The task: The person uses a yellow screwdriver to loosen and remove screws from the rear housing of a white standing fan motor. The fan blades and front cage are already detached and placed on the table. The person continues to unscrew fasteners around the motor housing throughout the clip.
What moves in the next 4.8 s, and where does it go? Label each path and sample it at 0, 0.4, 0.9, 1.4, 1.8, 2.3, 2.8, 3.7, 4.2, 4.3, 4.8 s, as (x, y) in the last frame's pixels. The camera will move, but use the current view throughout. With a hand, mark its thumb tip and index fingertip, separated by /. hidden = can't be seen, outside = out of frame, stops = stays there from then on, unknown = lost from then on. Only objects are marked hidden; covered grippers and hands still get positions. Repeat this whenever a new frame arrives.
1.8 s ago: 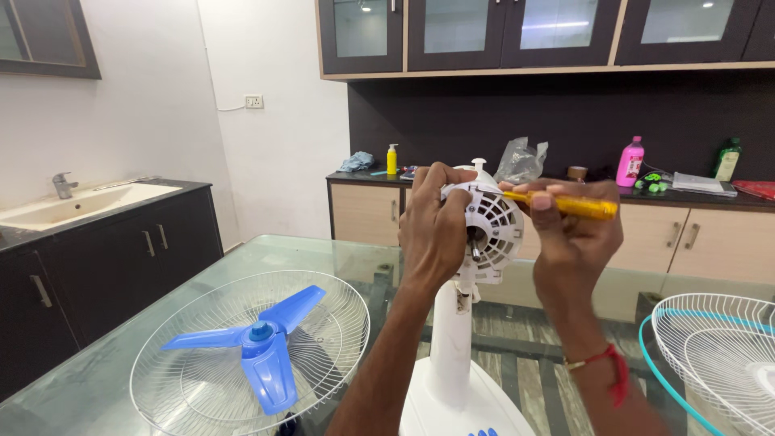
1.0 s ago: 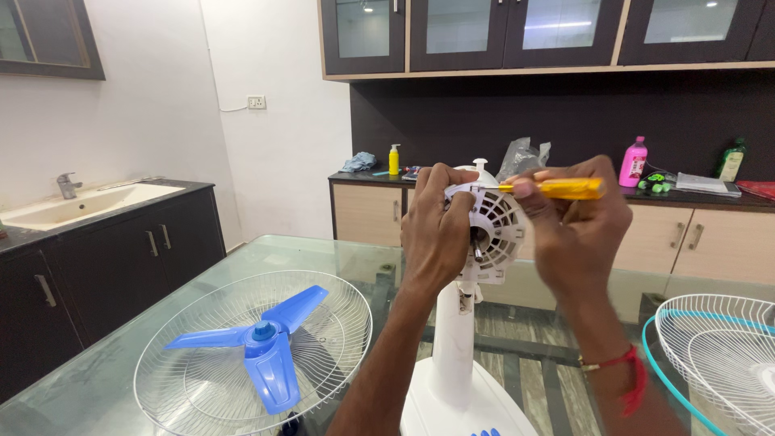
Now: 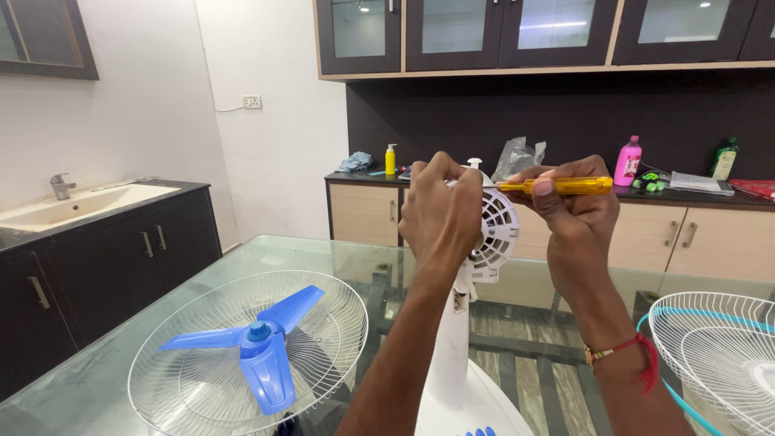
yellow screwdriver: (547, 185) (547, 188) (552, 195) (553, 215) (542, 212) (548, 191) (542, 195) (541, 201) (548, 189) stops
left hand: (469, 173)/(462, 191) (461, 169)/(462, 189) (461, 169)/(464, 190) (462, 168)/(467, 189) (462, 168)/(469, 188) (464, 171)/(467, 182) (463, 173)/(486, 181) (459, 172)/(484, 183) (456, 171)/(455, 153) (452, 171)/(437, 146) (453, 177)/(441, 160)
right hand: (538, 180)/(548, 179) (543, 180)/(553, 181) (567, 187)/(566, 189) (531, 208)/(557, 201) (521, 204)/(544, 201) (540, 182)/(550, 185) (529, 188)/(545, 186) (523, 196)/(540, 191) (544, 177)/(570, 170) (541, 176)/(563, 171) (530, 183)/(548, 180)

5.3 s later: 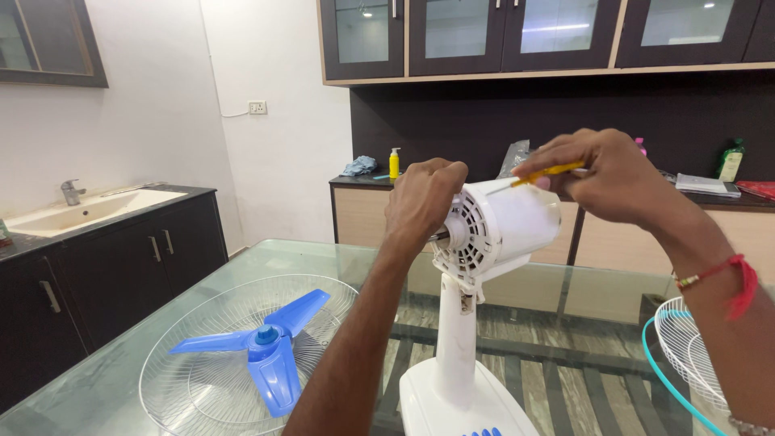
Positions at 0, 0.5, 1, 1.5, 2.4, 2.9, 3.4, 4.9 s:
yellow screwdriver: (539, 174) (519, 167) (513, 158) (507, 161) (509, 166) (507, 160) (505, 162) (548, 211)
left hand: (456, 175)/(459, 180) (456, 180)/(454, 197) (450, 179)/(458, 196) (446, 181)/(458, 194) (451, 182)/(459, 193) (448, 182)/(462, 194) (454, 180)/(463, 187) (447, 185)/(461, 182)
right hand: (539, 185)/(514, 170) (523, 177)/(500, 169) (513, 176)/(495, 165) (502, 186)/(496, 179) (509, 188)/(498, 185) (514, 174)/(493, 166) (510, 177)/(493, 165) (536, 217)/(536, 200)

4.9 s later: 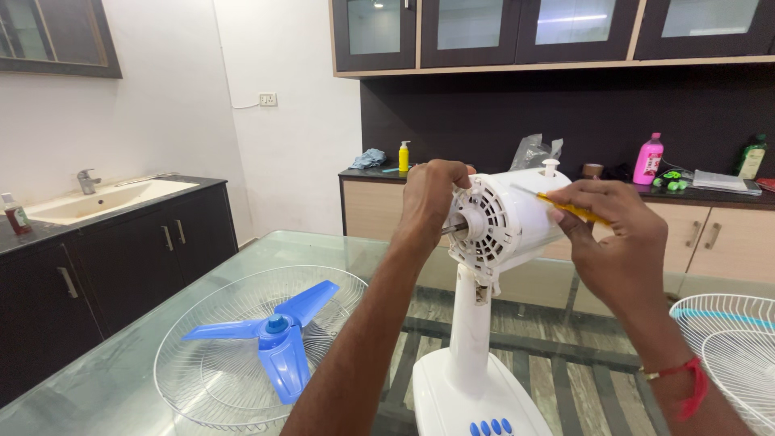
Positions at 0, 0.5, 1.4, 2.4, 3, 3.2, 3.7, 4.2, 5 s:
yellow screwdriver: (566, 207) (550, 254) (570, 270) (574, 270) (571, 271) (573, 270) (623, 258) (570, 255) (491, 284)
white fan body with motor housing: (475, 289) (474, 293) (477, 296) (495, 294) (492, 291) (495, 293) stops
left hand: (462, 179)/(476, 177) (463, 191)/(473, 176) (464, 251)/(446, 213) (501, 282)/(494, 262) (504, 297)/(490, 259) (508, 295)/(484, 253) (513, 300)/(484, 258) (461, 253)/(446, 227) (490, 272)/(480, 256)
right hand: (553, 212)/(553, 195) (521, 264)/(534, 235) (543, 269)/(552, 239) (549, 272)/(555, 244) (549, 279)/(554, 242) (551, 276)/(558, 237) (597, 253)/(599, 230) (563, 276)/(571, 246) (485, 298)/(498, 259)

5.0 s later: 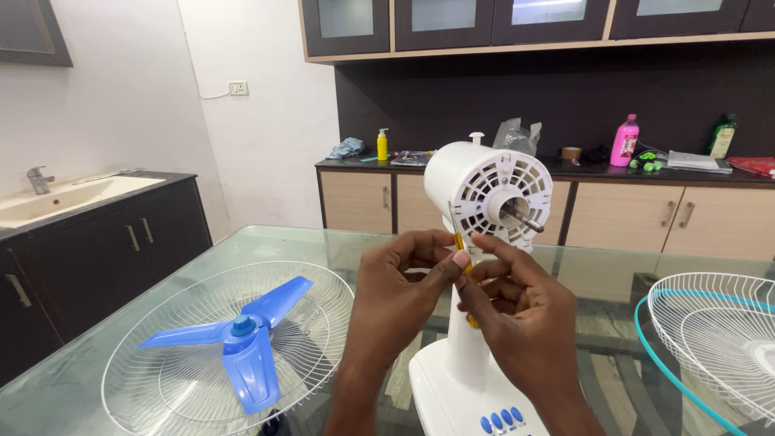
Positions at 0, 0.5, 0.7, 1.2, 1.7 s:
yellow screwdriver: (466, 269) (477, 263) (481, 263) (495, 273) (504, 277)
left hand: (464, 256)/(454, 240) (448, 232)/(441, 198) (449, 232)/(449, 201) (448, 226)/(453, 210) (450, 224)/(453, 212)
right hand: (460, 284)/(473, 242) (479, 277)/(483, 254) (484, 276)/(488, 257) (496, 273)/(496, 254) (510, 267)/(500, 255)

